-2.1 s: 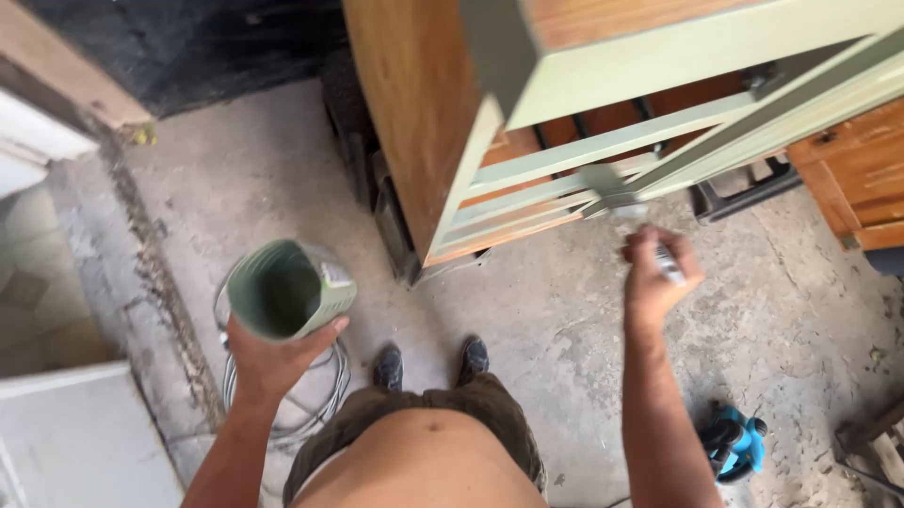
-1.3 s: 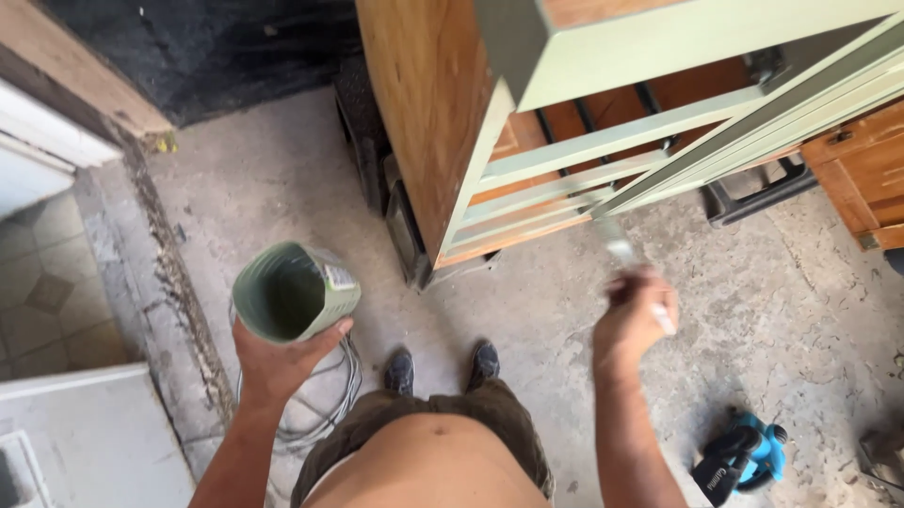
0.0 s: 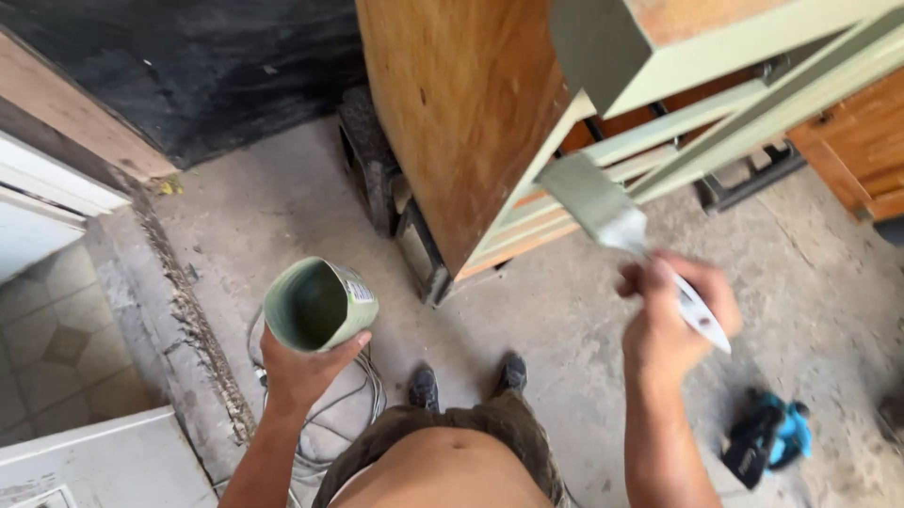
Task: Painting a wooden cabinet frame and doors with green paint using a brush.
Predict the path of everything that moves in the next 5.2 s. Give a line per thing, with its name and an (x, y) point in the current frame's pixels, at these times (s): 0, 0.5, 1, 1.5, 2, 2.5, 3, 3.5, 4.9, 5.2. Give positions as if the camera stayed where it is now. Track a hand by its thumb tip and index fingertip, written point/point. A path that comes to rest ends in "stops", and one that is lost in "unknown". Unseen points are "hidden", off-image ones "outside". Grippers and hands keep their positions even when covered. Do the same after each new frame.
cut plastic container of green paint: (316, 305) (322, 285) (349, 292) (420, 312) (500, 335) (567, 362) (577, 358) (508, 343) (530, 323) (536, 316)
white-handled paintbrush: (629, 240) (641, 220) (795, 150) (779, 213) (691, 294) (719, 230) (719, 193) (716, 177) (693, 198) (687, 193)
left hand: (365, 332)/(307, 288) (368, 314)/(311, 267) (403, 314)/(345, 276) (473, 325)/(415, 301) (535, 359)/(485, 296) (582, 378)/(544, 320) (594, 373)/(560, 314) (518, 372)/(502, 293) (541, 357)/(528, 271) (546, 351)/(537, 267)
right hand: (659, 262)/(656, 265) (668, 236)/(663, 244) (825, 153)/(819, 164) (788, 218)/(781, 233) (666, 332)/(679, 338) (691, 269)/(705, 275) (688, 228)/(703, 235) (679, 199)/(693, 218) (665, 220)/(676, 230) (654, 222)/(668, 232)

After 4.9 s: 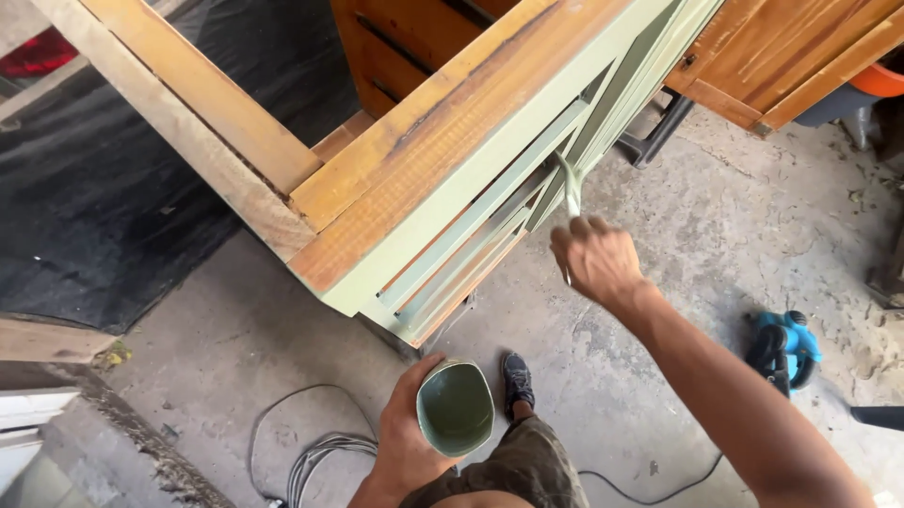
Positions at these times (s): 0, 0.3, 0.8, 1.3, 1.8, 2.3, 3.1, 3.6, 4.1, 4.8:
cut plastic container of green paint: (455, 408) (456, 402) (454, 394) (452, 395) (459, 397) (497, 373) (493, 496) (501, 490) outside outside
white-handled paintbrush: (572, 209) (564, 206) (561, 206) (564, 193) (575, 190) (561, 185) (421, 251) (424, 296) (420, 269) (398, 223)
left hand: (479, 437)/(434, 358) (480, 432)/(438, 352) (479, 423)/(436, 345) (475, 423)/(434, 345) (478, 426)/(438, 349) (534, 388)/(469, 343) (541, 472)/(444, 493) (551, 463)/(451, 489) (539, 485)/outside (531, 484)/outside
right hand: (555, 239)/(571, 242) (547, 245)/(565, 247) (546, 242)/(563, 250) (549, 225)/(560, 224) (560, 223)/(579, 237) (551, 214)/(570, 218) (448, 243)/(446, 246) (454, 283)/(448, 285) (444, 257)/(450, 265) (447, 222)/(443, 222)

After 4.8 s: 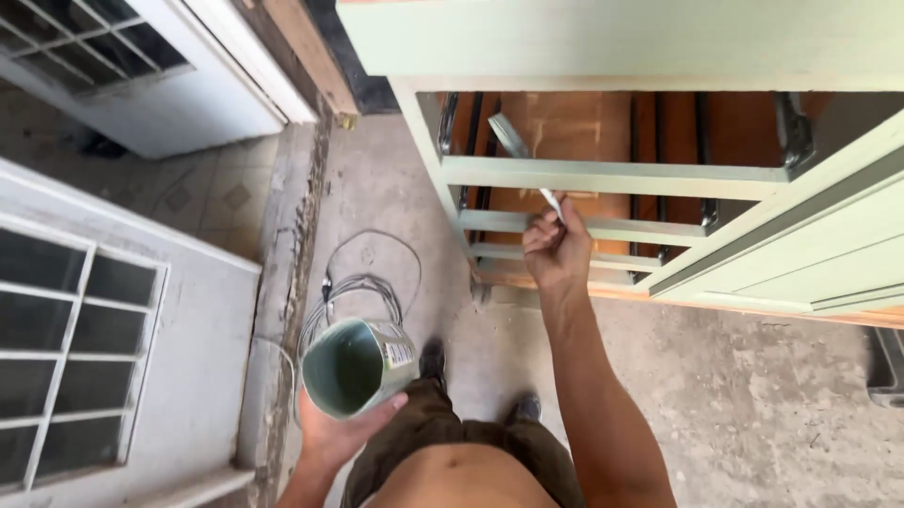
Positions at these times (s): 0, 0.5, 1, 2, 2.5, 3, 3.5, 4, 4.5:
cut plastic container of green paint: (355, 365) (346, 363) (354, 352) (367, 340) (349, 308) (340, 304) (339, 316) (350, 318) (354, 328)
white-handled paintbrush: (525, 161) (495, 157) (506, 176) (527, 241) (547, 129) (552, 144) (528, 144) (511, 136) (494, 147)
left hand: (401, 396)/(353, 350) (394, 391)/(345, 340) (402, 380)/(357, 327) (412, 370)/(372, 332) (384, 344)/(341, 269) (374, 333)/(343, 289) (380, 346)/(343, 297) (393, 348)/(349, 310) (397, 361)/(348, 310)
right hand: (562, 197)/(558, 193) (537, 194)/(537, 203) (547, 194)/(552, 201) (560, 239)/(548, 236) (572, 124)/(567, 126) (586, 139)/(576, 139) (576, 148)/(562, 147) (551, 138)/(535, 140) (535, 154)/(525, 149)

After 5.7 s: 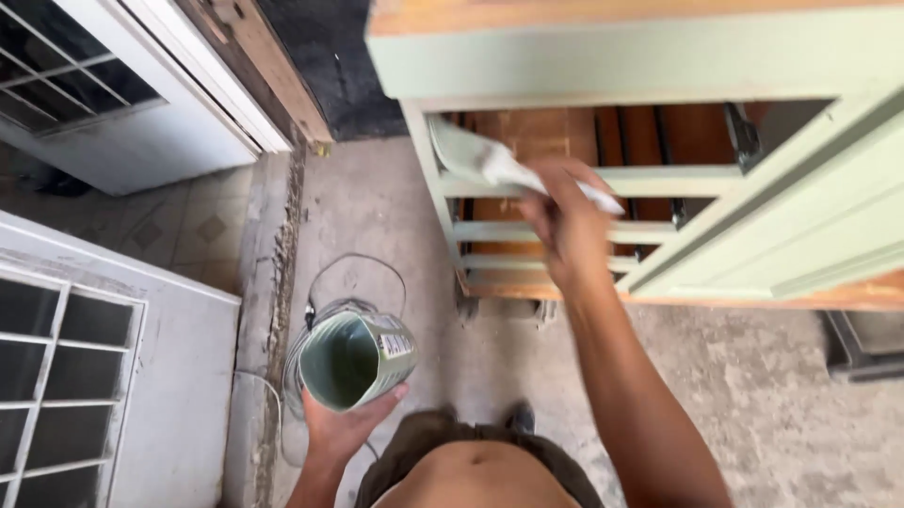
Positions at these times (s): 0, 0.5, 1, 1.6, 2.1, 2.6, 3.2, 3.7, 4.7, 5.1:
cut plastic container of green paint: (352, 360) (303, 348) (302, 350) (324, 353) (315, 346) (299, 352) (387, 377) (504, 375) (580, 394) (592, 380)
white-handled paintbrush: (511, 172) (496, 185) (533, 174) (712, 130) (730, 126) (771, 196) (687, 236) (699, 438) (599, 395) (603, 380)
left hand: (403, 382)/(352, 340) (348, 379)/(305, 324) (342, 391)/(311, 338) (358, 388)/(333, 336) (349, 378)/(322, 327) (333, 382)/(297, 315) (416, 411)/(387, 338) (513, 411)/(497, 335) (566, 406)/(571, 355) (573, 385)/(582, 347)
right hand: (544, 170)/(538, 178) (524, 205)/(516, 184) (563, 201)/(572, 181) (668, 157)/(686, 171) (686, 156)/(705, 164) (731, 229)/(747, 261) (659, 259)/(675, 269) (706, 454)/(712, 453) (590, 398)/(590, 391) (593, 376)/(592, 378)

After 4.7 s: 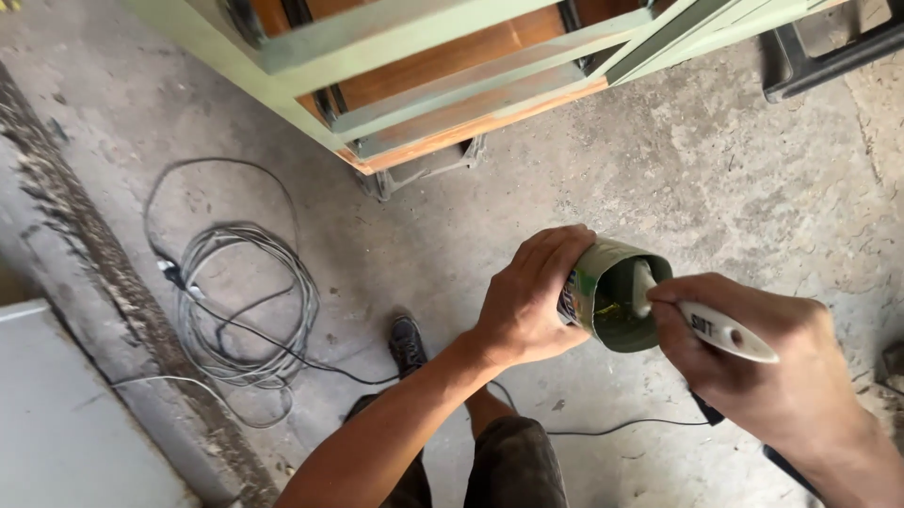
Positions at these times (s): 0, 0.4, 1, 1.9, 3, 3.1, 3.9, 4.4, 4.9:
cut plastic container of green paint: (617, 294) (600, 243) (507, 203) (428, 238) (415, 245) (421, 248) (388, 261) (410, 239) (418, 232)
white-handled paintbrush: (681, 309) (659, 267) (553, 234) (577, 165) (592, 141) (632, 141) (554, 165) (609, 152) (605, 135)
left hand: (593, 311)/(590, 240) (570, 256)/(575, 202) (503, 230)/(490, 183) (443, 255)/(410, 216) (438, 262)/(406, 223) (444, 265)/(410, 223) (426, 280)/(376, 250) (441, 265)/(407, 230) (447, 258)/(405, 214)
right hand: (666, 319)/(661, 306) (638, 264)/(636, 266) (572, 271)/(562, 254) (580, 184)/(588, 168) (592, 162)/(589, 153) (630, 155)/(631, 145) (556, 188)/(543, 183) (617, 169)/(618, 161) (617, 150)/(611, 147)

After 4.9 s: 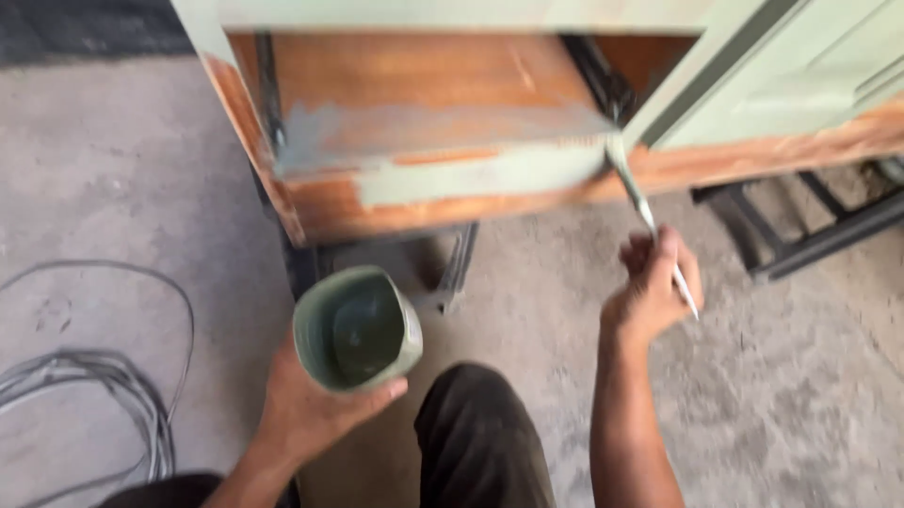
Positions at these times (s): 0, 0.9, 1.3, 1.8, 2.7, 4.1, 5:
cut plastic container of green paint: (356, 330) (366, 325) (384, 331) (389, 328) (341, 338) (250, 349) (251, 350)
white-handled paintbrush: (647, 217) (642, 229) (642, 214) (679, 202) (517, 166) (374, 107) (385, 160)
left hand: (399, 384)/(340, 300) (407, 385)/(361, 292) (421, 388)/(374, 288) (423, 386)/(377, 288) (383, 398)/(335, 297) (321, 392)/(265, 334) (323, 396)/(269, 340)
right hand: (669, 236)/(656, 236) (674, 256)/(662, 244) (654, 229)/(642, 228) (685, 233)/(683, 212) (567, 169)/(564, 167) (425, 115)/(412, 110) (443, 178)/(435, 194)

